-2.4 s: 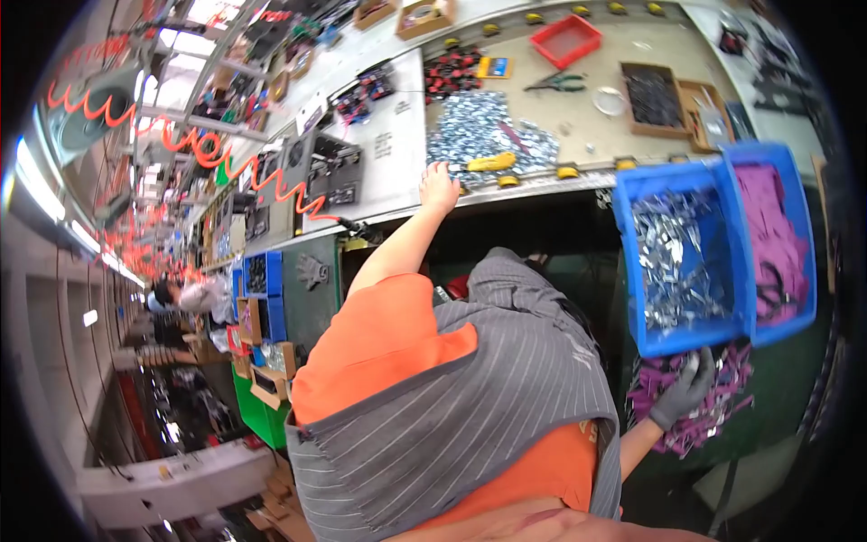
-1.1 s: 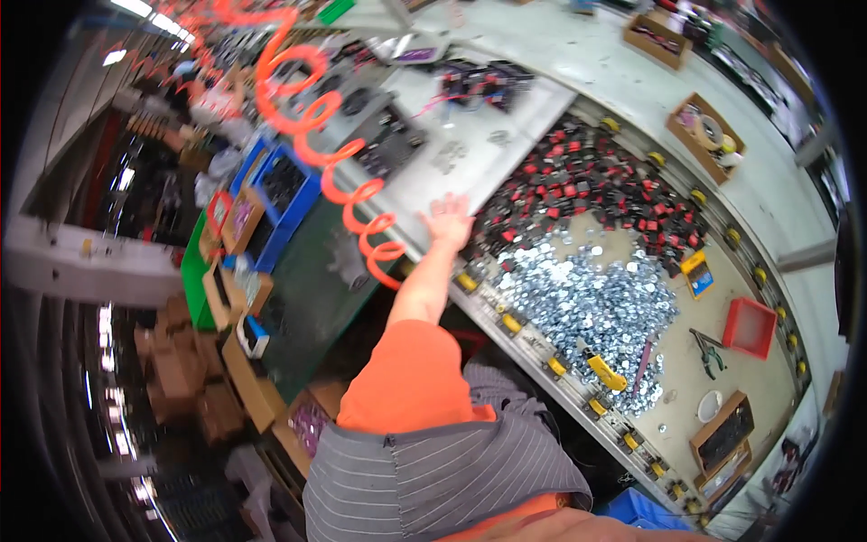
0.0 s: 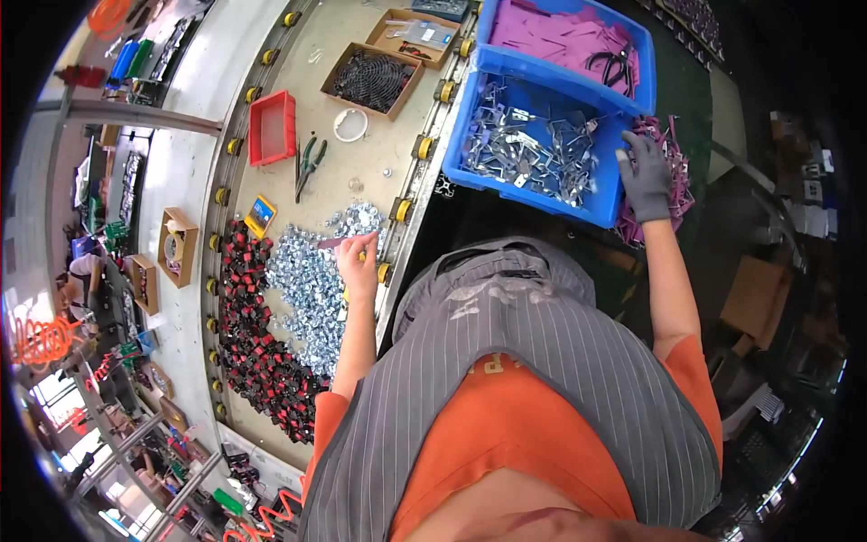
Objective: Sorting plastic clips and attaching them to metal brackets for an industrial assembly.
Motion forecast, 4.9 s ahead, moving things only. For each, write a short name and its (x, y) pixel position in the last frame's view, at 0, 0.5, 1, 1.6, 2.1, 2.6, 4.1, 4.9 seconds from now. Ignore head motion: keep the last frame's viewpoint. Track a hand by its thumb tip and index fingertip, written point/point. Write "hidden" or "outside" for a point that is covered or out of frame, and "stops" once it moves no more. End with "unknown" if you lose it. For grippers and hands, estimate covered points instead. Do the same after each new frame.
bent silver metal bracket: hidden hidden (586, 152) (609, 152) (600, 133) (656, 141) (623, 178) hidden
pink plastic sleeve: hidden hidden hidden hidden hidden (600, 119) (612, 178) hidden
left hand: (376, 240)/(374, 235) (444, 194)/(447, 186) (508, 19)/(506, 17) (516, 8)/(510, 11) (573, 35)/(569, 40) (594, 120)/(589, 113) (609, 186)/(610, 176) (538, 128)/(538, 126)
right hand: (624, 153)/(629, 136) (541, 108)/(537, 95) (596, 147)/(587, 141) (619, 155)/(608, 141) (618, 153)/(609, 132) (689, 196)/(681, 180) (637, 182)/(630, 169) (615, 156)/(612, 138)

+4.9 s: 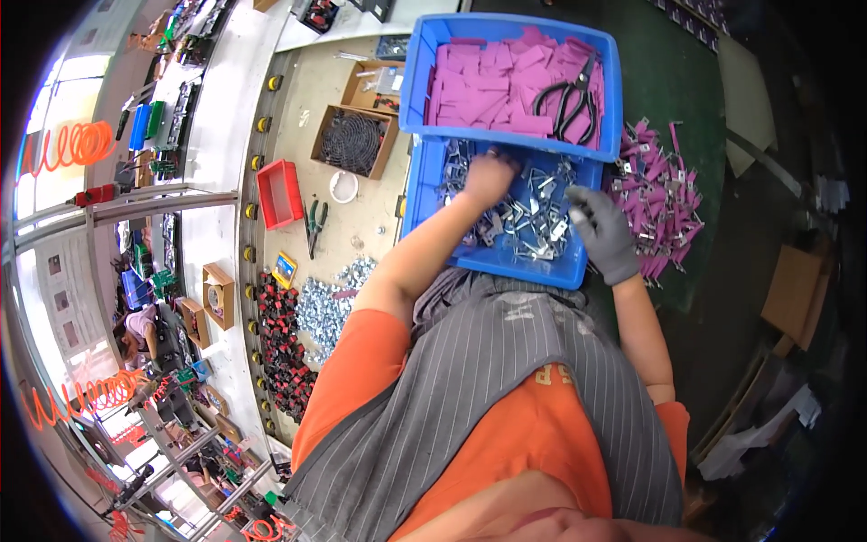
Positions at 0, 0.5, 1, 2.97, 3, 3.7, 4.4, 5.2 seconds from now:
bent silver metal bracket: hidden hidden hidden (478, 194) (470, 188) (531, 210) (546, 229) (575, 225)
left hand: (510, 175)/(512, 171) (492, 101)/(502, 89) (494, 52)/(480, 52) (494, 208)/(488, 190) (478, 196)/(472, 182) (521, 213)/(514, 204) (517, 58)/(492, 59) (541, 156)/(534, 153)
right hand: (577, 212)/(574, 190) (570, 229)/(558, 220) (572, 224)/(561, 214) (652, 222)/(651, 208) (667, 216)/(667, 202) (560, 225)/(553, 203) (549, 246)/(547, 234) (585, 226)/(575, 206)

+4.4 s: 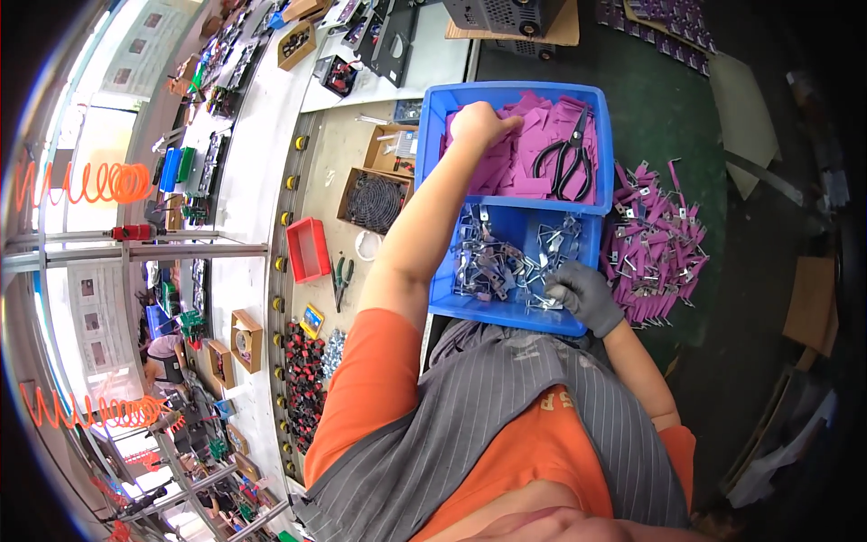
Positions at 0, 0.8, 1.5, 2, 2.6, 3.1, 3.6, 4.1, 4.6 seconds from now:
bent silver metal bracket: (550, 282) (576, 276) (584, 301) (601, 261) (575, 268) (595, 261) hidden hidden hidden
pink plastic sleeve: hidden (542, 209) (558, 285) (601, 263) (574, 277) (595, 264) hidden hidden hidden
left hand: (518, 120)/(497, 123) (539, 216)/(534, 213) (557, 293)/(567, 273) (531, 271)/(532, 255) (579, 284)/(587, 287) (580, 282)/(586, 276) (510, 256)/(511, 247) (477, 165)/(478, 160) (473, 115)/(472, 114)
right hand: (552, 297)/(552, 286) (585, 276)/(576, 259) (617, 298)/(602, 277) (618, 294)/(620, 281) (595, 318)/(597, 300) (611, 297)/(613, 285) (582, 271)/(577, 258) (547, 286)/(547, 281) (536, 308)/(538, 293)

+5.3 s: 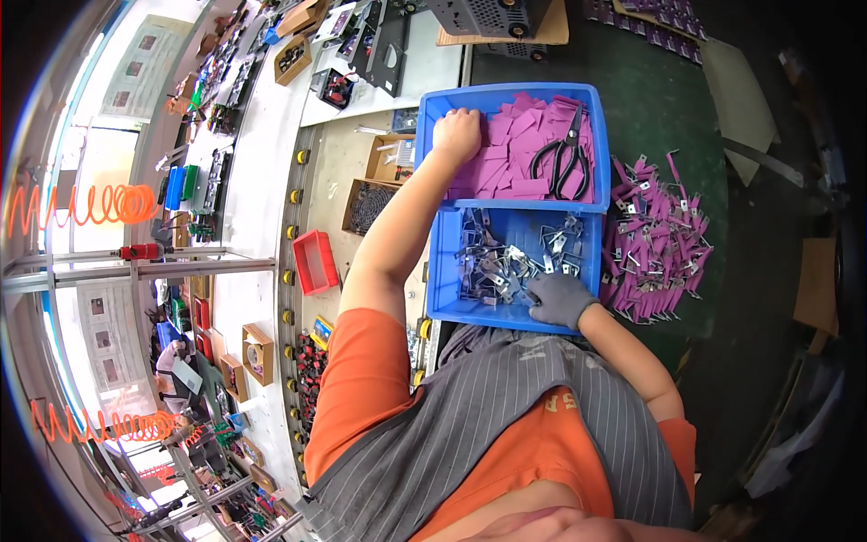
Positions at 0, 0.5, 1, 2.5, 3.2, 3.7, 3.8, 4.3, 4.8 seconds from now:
bent silver metal bracket: hidden (520, 277) (517, 259) (562, 301) hidden hidden hidden hidden hidden
pink plastic sleeve: hidden hidden (503, 219) (549, 313) hidden hidden hidden hidden hidden
bent silver metal bracket: hidden hidden hidden hidden hidden (515, 283) (524, 282) (544, 288) (546, 285)
left hand: (475, 124)/(474, 120) (482, 118)/(476, 118) (496, 215)/(506, 211) (563, 322)/(559, 310) (495, 265)/(490, 258) (504, 287)/(504, 283) (509, 282)/(507, 278) (458, 132)/(459, 135) (459, 109)/(457, 111)
right hand: (538, 310)/(541, 296) (534, 310)/(538, 294) (546, 305)/(523, 272) (571, 290)/(564, 275) (651, 240)/(650, 223) (555, 290)/(547, 272) (554, 291)/(541, 291) (558, 296)/(550, 284) (561, 295)/(553, 283)

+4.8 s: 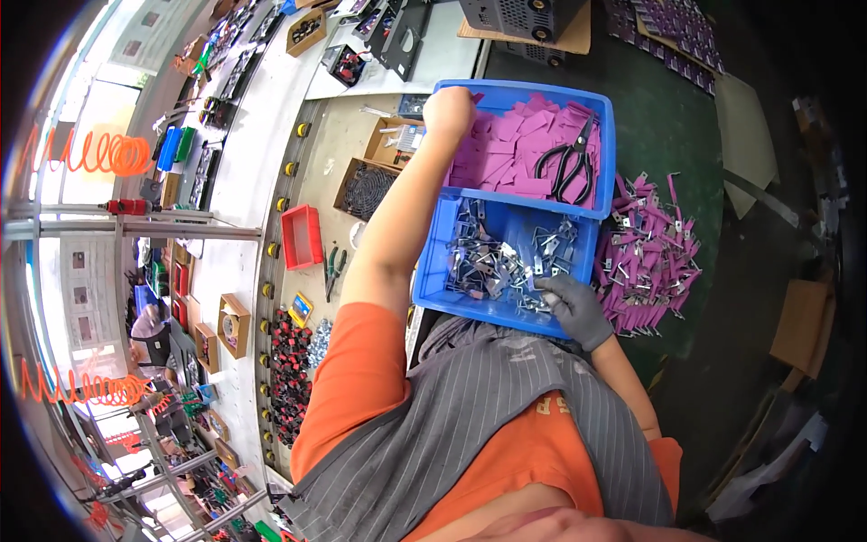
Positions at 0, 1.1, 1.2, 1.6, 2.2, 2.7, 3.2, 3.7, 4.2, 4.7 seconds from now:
bent silver metal bracket: (536, 285) (564, 296) (565, 300) (621, 228) hidden hidden hidden hidden hidden hidden
pink plastic sleeve: (475, 99) (537, 272) (537, 285) (622, 225) hidden hidden hidden hidden hidden hidden
bent silver metal bracket: hidden hidden hidden hidden hidden (542, 277) (556, 277) (554, 269) (563, 268) (560, 303)
pink plastic sleeve: hidden hidden hidden hidden hidden hidden hidden (508, 116) (536, 244) (542, 291)
left hand: (472, 100)/(469, 102) (539, 283)/(546, 257) (539, 296)/(549, 275) (496, 253)/(494, 239) (550, 257)/(535, 253) (530, 276)/(526, 269) (508, 133)/(500, 130) (512, 116)/(504, 114) (530, 249)/(522, 243) (544, 298)/(552, 284)
right hand: (551, 296)/(543, 283) (602, 311)/(590, 306) (598, 308)/(587, 300) (639, 256)/(638, 247) (595, 245)/(596, 233) (564, 286)/(554, 283) (571, 284)/(561, 276) (571, 284)/(560, 274) (605, 306)/(595, 296) (589, 307)/(577, 296)

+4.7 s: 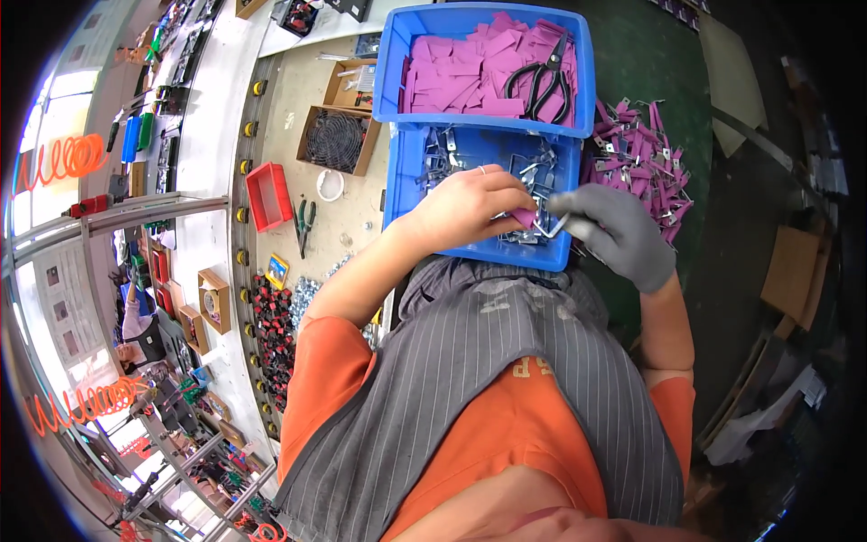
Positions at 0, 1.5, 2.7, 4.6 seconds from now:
bent silver metal bracket: hidden (509, 215) (538, 221) (529, 221)
pink plastic sleeve: hidden hidden (435, 55) (508, 226)
left hand: (526, 225)/(533, 209) (501, 233)/(502, 226) (431, 60)/(428, 52) (514, 240)/(510, 221)
right hand: (578, 232)/(563, 220) (557, 225)/(545, 208) (552, 226)/(541, 210) (553, 205)/(539, 191)

